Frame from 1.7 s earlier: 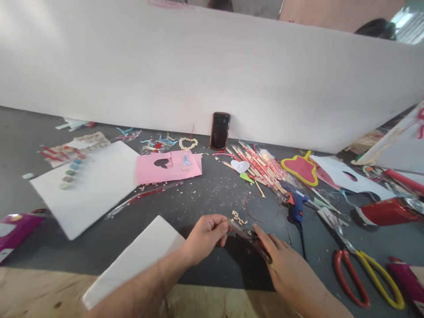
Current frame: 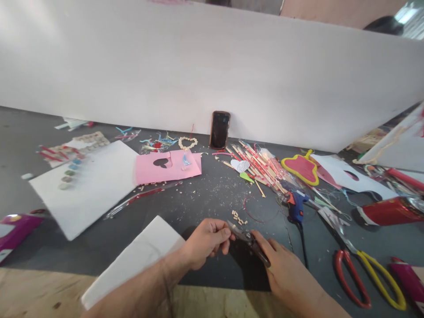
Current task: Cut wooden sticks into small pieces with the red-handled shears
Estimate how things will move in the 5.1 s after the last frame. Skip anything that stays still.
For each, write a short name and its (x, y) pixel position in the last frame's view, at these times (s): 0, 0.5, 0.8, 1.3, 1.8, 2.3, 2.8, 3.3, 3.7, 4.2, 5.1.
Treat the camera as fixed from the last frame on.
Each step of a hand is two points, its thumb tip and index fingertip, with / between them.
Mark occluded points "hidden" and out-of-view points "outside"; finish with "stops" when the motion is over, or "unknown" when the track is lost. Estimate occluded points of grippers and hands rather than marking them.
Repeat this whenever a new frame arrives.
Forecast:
right hand: (272, 264)/(252, 232) (271, 263)/(253, 230) (271, 258)/(252, 226) (273, 264)/(252, 230) (267, 255)/(251, 227) (273, 261)/(252, 227) (272, 265)/(253, 233) (267, 262)/(250, 235) (271, 260)/(251, 227) (271, 267)/(251, 232) (272, 267)/(252, 233)

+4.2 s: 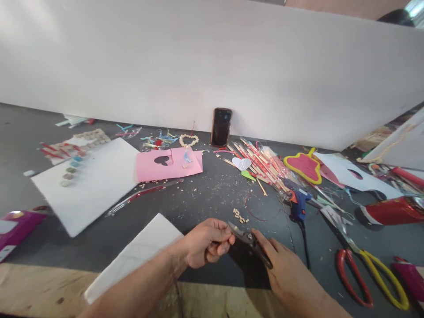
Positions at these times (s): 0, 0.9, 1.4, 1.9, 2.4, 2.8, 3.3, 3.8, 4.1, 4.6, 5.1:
red-handled pruning shears: (256, 245) (257, 245) (256, 244) (252, 253) (275, 221) (279, 230) stops
short wooden stick: (231, 230) (232, 231) (232, 229) (232, 228) (232, 225) (232, 222) (224, 215) (221, 215) (222, 214) (236, 242) (224, 225)
left hand: (235, 232)/(233, 241) (237, 228)/(235, 241) (236, 226)/(235, 238) (236, 224)/(235, 238) (236, 224)/(236, 234) (235, 219)/(235, 230) (232, 213)/(231, 222) (232, 212)/(232, 218) (233, 209)/(232, 218) (248, 248)/(243, 255) (239, 231)/(231, 232)
right hand: (272, 265)/(252, 231) (274, 265)/(254, 232) (268, 259)/(252, 231) (258, 264)/(246, 243) (277, 228)/(280, 209) (277, 194)/(271, 188) (251, 139)/(252, 136) (247, 133)/(249, 131) (242, 190)/(236, 191) (251, 254)/(236, 245) unknown

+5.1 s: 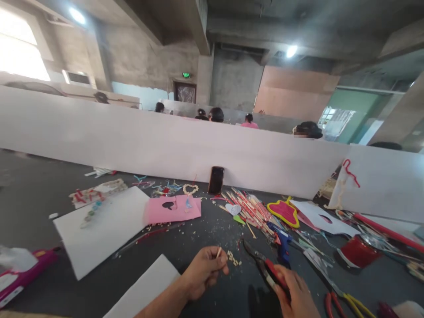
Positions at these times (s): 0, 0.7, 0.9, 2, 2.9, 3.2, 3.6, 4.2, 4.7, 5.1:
red-handled pruning shears: (269, 273) (269, 273) (279, 265) (252, 279) (251, 278) (252, 279) (257, 273) (253, 275) (254, 276) (253, 279)
short wooden stick: (219, 253) (217, 248) (218, 248) (214, 244) (213, 245) (213, 246) (214, 246) (216, 246) (216, 248) (216, 249)
left hand: (229, 255)/(224, 261) (225, 250)/(222, 255) (225, 249)/(222, 254) (223, 245)/(220, 251) (224, 246)/(219, 252) (225, 247)/(220, 253) (223, 246)/(220, 252) (225, 247)/(222, 255) (225, 249)/(224, 258) (225, 250)/(223, 261)

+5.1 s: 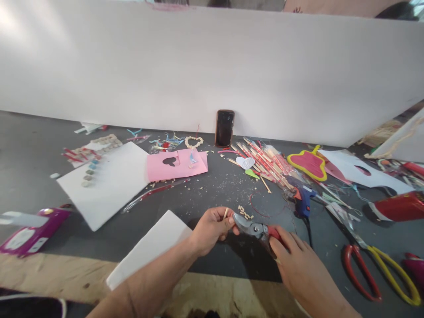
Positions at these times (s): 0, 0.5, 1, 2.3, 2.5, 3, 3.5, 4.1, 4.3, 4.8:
red-handled pruning shears: (267, 234) (275, 229) (281, 226) (269, 204) stops
short wooden stick: (226, 213) (224, 210) (224, 209) (236, 217) (241, 224) (243, 228) stops
left hand: (238, 216)/(235, 224) (237, 214)/(233, 219) (236, 212)/(237, 210) (241, 215)/(239, 219) (245, 222)/(243, 227) (247, 227)/(245, 234) (248, 227)/(246, 230) (247, 228)/(245, 232) (246, 228)/(245, 232) (247, 231)/(246, 236)
right hand: (281, 251)/(268, 242) (277, 240)/(279, 240) (280, 236)/(282, 236) (260, 214)/(255, 214) (252, 225)/(247, 227) (251, 227)/(245, 227) (249, 227)/(246, 231) stops

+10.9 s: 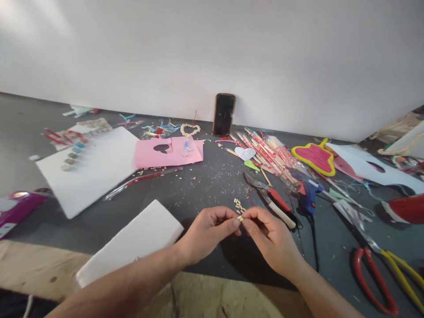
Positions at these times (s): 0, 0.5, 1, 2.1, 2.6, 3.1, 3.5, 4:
right hand: (244, 219)/(242, 225) (245, 218)/(244, 226) (246, 218)/(244, 226) (246, 217)/(244, 226) (245, 217)/(243, 226) (246, 216)/(244, 225) (250, 212)/(245, 212) (287, 206)/(284, 204)

